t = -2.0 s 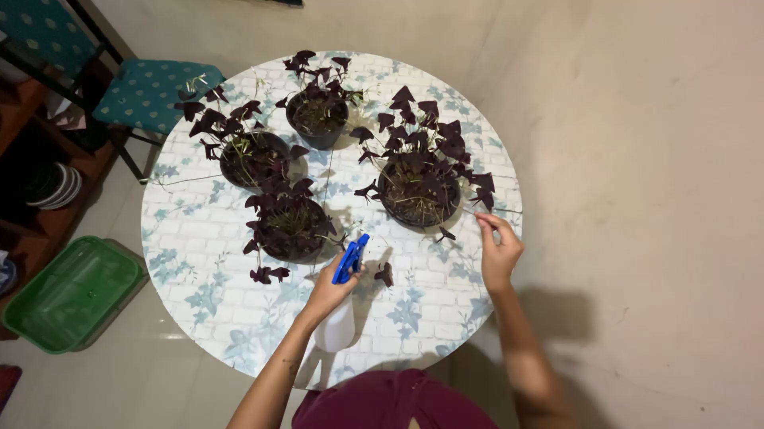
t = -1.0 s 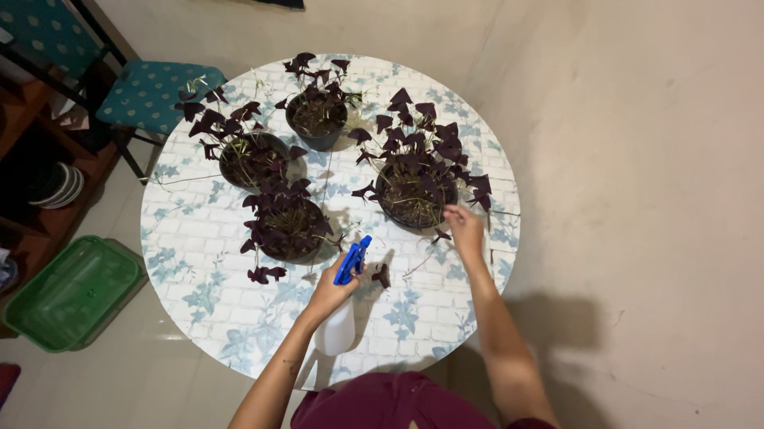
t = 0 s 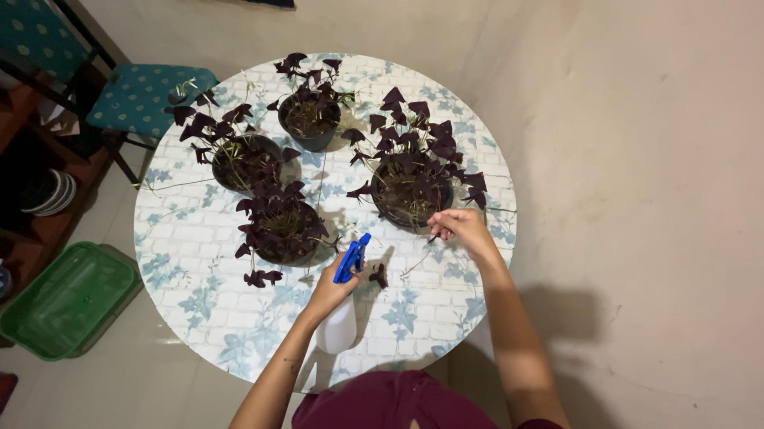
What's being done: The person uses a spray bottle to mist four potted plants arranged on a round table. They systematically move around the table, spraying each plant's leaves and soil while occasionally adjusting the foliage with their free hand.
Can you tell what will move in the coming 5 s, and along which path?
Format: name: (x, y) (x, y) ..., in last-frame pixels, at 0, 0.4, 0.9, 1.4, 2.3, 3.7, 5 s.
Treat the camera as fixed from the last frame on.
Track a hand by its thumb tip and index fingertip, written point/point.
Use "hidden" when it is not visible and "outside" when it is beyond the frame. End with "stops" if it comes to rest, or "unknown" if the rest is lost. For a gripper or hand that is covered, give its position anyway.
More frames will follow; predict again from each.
left hand: (362, 278)/(362, 258) (366, 272)/(361, 262) (368, 253)/(359, 261) (360, 263)/(353, 242) stops
right hand: (436, 215)/(430, 221) (440, 217)/(435, 218) (437, 217)/(433, 215) (422, 206)/(425, 203) (420, 198)/(420, 194) (417, 197)/(425, 199) (413, 198)/(412, 193)

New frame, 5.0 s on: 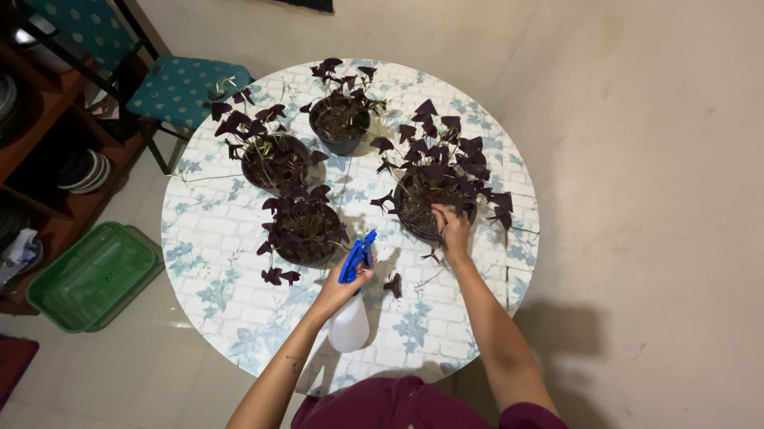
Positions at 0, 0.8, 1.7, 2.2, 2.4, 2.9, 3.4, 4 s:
thin dried stem: hidden (437, 226) (456, 231) (445, 247) (440, 254) (428, 271) stops
left hand: (373, 274)/(367, 253) (373, 277)/(365, 256) (374, 278)/(367, 258) (379, 281)/(372, 265) (383, 285)/(376, 268) (389, 286)/(385, 267) stops
right hand: (431, 209)/(430, 204) (434, 209)/(436, 208) (460, 215)/(461, 215) (495, 246)/(494, 248) (465, 262)/(466, 263) (437, 272)/(438, 273) (444, 229)/(443, 244) (438, 234)/(440, 238)

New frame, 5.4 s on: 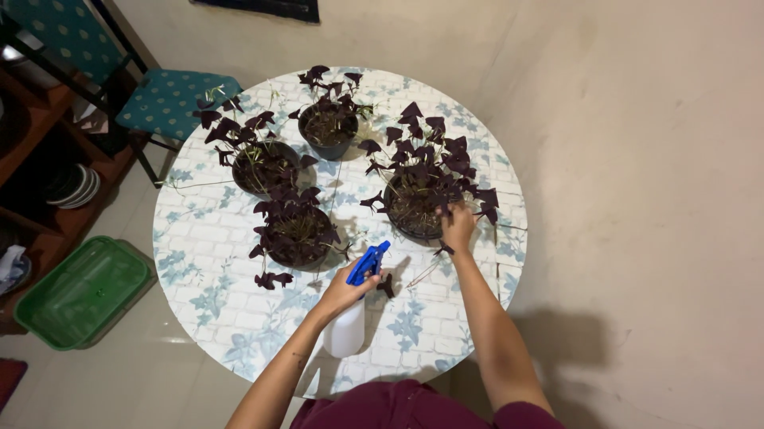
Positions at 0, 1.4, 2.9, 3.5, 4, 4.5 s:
left hand: (381, 281)/(378, 263) (379, 282)/(377, 265) (375, 264)/(366, 255) (368, 257)/(365, 259) (373, 257)/(368, 263) (386, 258)/(381, 260)
right hand: (438, 210)/(443, 209) (452, 222)/(450, 216) (449, 218)/(452, 214) (440, 214)/(441, 205) (451, 192)/(445, 198) (450, 206)/(448, 205)

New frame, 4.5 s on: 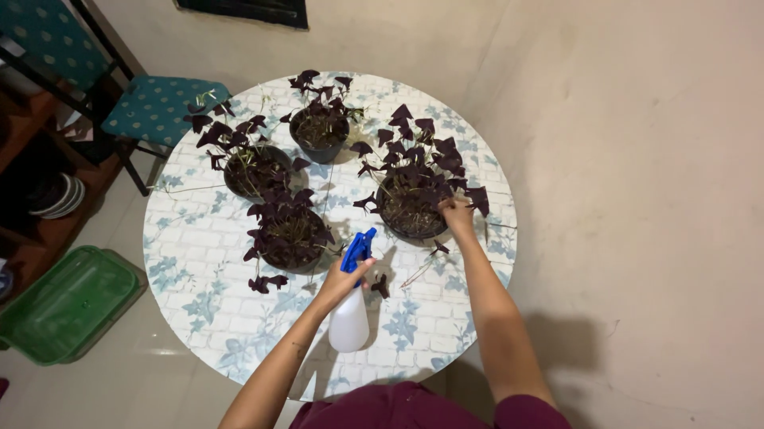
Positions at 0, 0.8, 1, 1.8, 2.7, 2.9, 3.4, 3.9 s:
white spray bottle with blue trigger: (350, 299) (349, 300) (350, 298) (348, 300) (310, 304) (306, 309) (316, 317) (315, 313)
left hand: (378, 260)/(374, 263) (375, 258)/(369, 269) (376, 260)/(367, 270) (370, 258)/(361, 256) (342, 270)/(343, 261) (340, 273)/(341, 265) (357, 283)/(346, 278) (350, 283)/(345, 276)
right hand: (440, 206)/(437, 205) (438, 223)/(446, 224) (438, 221)/(437, 223) (406, 229)/(417, 228) (424, 222)/(422, 216) (428, 233)/(433, 212) (418, 258)/(415, 247) (417, 264)/(415, 252)

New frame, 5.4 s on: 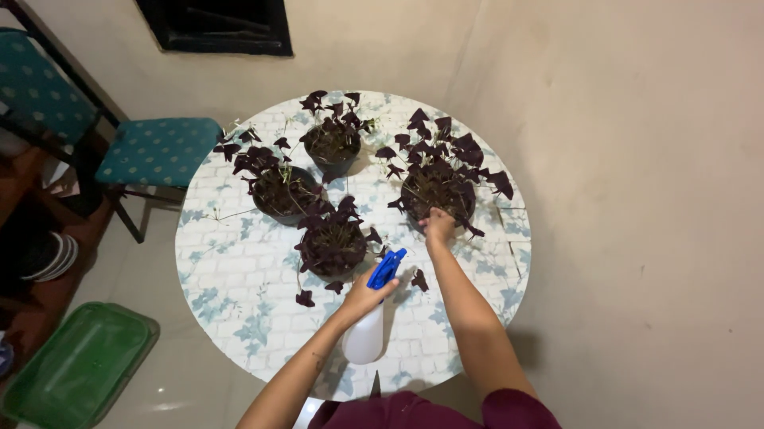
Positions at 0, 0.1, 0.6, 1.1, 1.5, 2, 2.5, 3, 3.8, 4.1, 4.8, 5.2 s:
white spray bottle with blue trigger: (369, 316) (368, 316) (370, 315) (369, 317) (369, 320) (369, 318) (377, 321) (404, 314) (454, 310) (479, 308) (503, 295) (512, 299)
left hand: (399, 281)/(392, 275) (401, 284)/(392, 276) (401, 281)/(393, 273) (399, 284)/(392, 275) (400, 288)/(391, 272) (396, 286)/(391, 272) (412, 282)/(398, 273) (434, 279)/(422, 263) (409, 306)/(402, 277) (398, 315)/(399, 294) (399, 320)/(403, 303) (398, 317)/(401, 301)
right hand: (433, 209)/(430, 208) (432, 208)/(430, 209) (429, 206)/(428, 209) (430, 208)/(431, 211) (432, 231)/(431, 235) (431, 257)/(427, 258) (443, 273)/(450, 267) (402, 307)/(420, 257) (441, 289)/(456, 260) (478, 263)/(483, 259) (494, 234)/(499, 241) (488, 234)/(501, 247)

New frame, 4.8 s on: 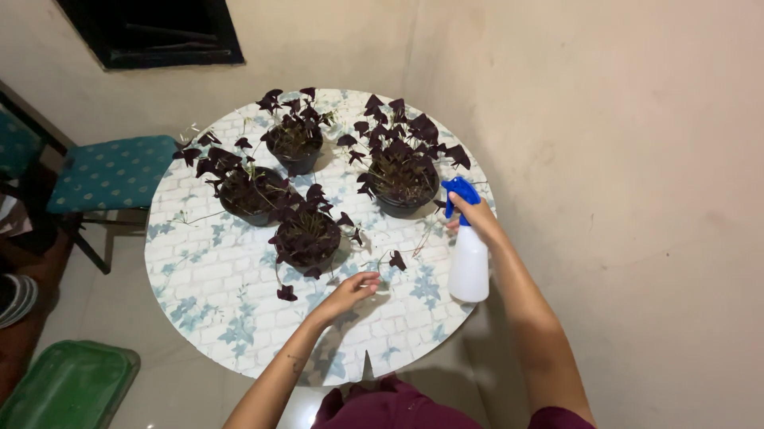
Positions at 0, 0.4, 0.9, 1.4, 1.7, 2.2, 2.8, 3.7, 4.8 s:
white spray bottle with blue trigger: (468, 248) (477, 251) (465, 246) (465, 245) (469, 247) (466, 244) (467, 246) (474, 249) (451, 258)
left hand: (377, 287)/(379, 273) (375, 285)/(377, 271) (363, 281)/(365, 270) (361, 280)/(363, 268) (359, 283)/(361, 272) (361, 282)/(362, 271) (358, 287)/(359, 276) (356, 283)/(357, 273) (393, 281)/(393, 271)
right hand: (451, 193)/(458, 201) (446, 195)/(461, 207) (442, 194)/(447, 202) (447, 190)/(460, 202) (458, 191)/(463, 203) (466, 186)/(467, 194) (457, 188)/(468, 205) (463, 193)/(468, 205) (437, 202)/(441, 215)

